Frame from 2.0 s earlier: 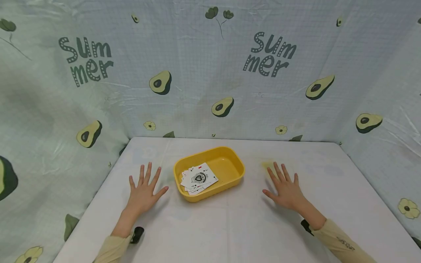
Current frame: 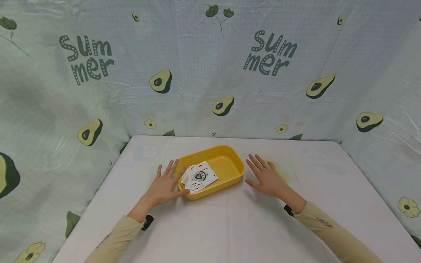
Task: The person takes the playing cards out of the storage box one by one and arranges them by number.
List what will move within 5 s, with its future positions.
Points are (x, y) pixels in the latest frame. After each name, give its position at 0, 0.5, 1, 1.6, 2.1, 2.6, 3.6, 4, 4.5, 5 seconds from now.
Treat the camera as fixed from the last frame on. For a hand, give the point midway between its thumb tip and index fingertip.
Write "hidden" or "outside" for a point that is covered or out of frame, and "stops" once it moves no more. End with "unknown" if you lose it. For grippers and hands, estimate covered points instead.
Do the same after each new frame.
ace of spades card: (200, 176) (200, 176) (200, 176) (200, 176) (200, 176) (201, 176) (207, 173) (208, 172) (210, 171) (209, 168)
right hand: (243, 170) (235, 169) (224, 169) (211, 169) (201, 173) (199, 178) (203, 180) (203, 177) (205, 176) (207, 169)

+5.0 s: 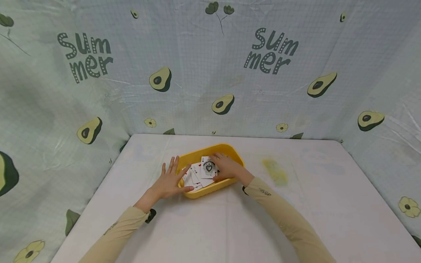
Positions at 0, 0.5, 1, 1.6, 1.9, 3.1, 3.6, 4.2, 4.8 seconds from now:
ace of spades card: (209, 167) (210, 165) (216, 162) (233, 158) (243, 156) (272, 153) (272, 151) (269, 151) (267, 151)
right hand: (207, 168) (210, 165) (215, 162) (232, 157) (243, 157) (271, 153) (271, 151) (268, 151) (265, 150)

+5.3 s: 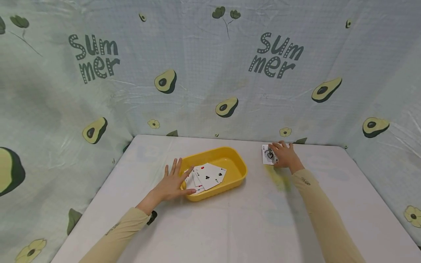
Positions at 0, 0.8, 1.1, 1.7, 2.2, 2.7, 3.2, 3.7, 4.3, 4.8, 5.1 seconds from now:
right hand: (268, 156) (269, 155) (270, 155) (264, 155) (247, 157) (232, 161) (217, 168) (207, 174) (207, 178) stops

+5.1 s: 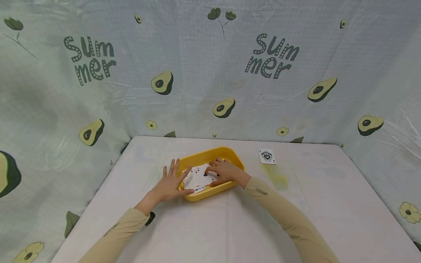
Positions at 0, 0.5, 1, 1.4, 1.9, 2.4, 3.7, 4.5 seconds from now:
ace of clubs card: (206, 175) (207, 175) (210, 174) (213, 172) (215, 169) (220, 166) (251, 158) (269, 152)
right hand: (205, 180) (205, 178) (210, 174) (211, 172) (213, 169) (219, 165) (251, 158) (270, 153)

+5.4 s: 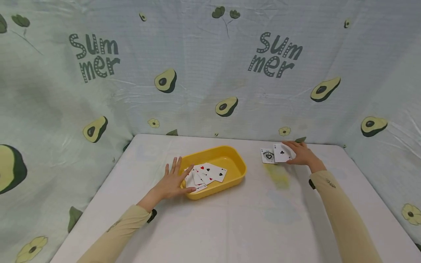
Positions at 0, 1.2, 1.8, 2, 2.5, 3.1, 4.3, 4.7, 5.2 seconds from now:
right hand: (282, 153) (288, 155) (288, 156) (289, 156) (283, 156) (272, 157) (245, 162) (233, 165) (222, 167)

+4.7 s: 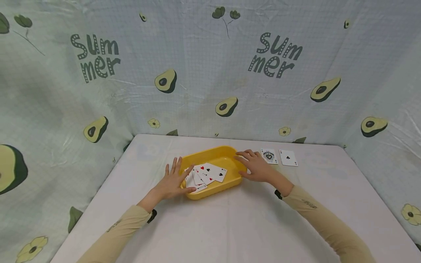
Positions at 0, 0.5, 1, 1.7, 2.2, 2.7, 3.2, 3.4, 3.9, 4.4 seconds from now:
right hand: (233, 165) (222, 167) (215, 171) (213, 178) (212, 178) (208, 177) stops

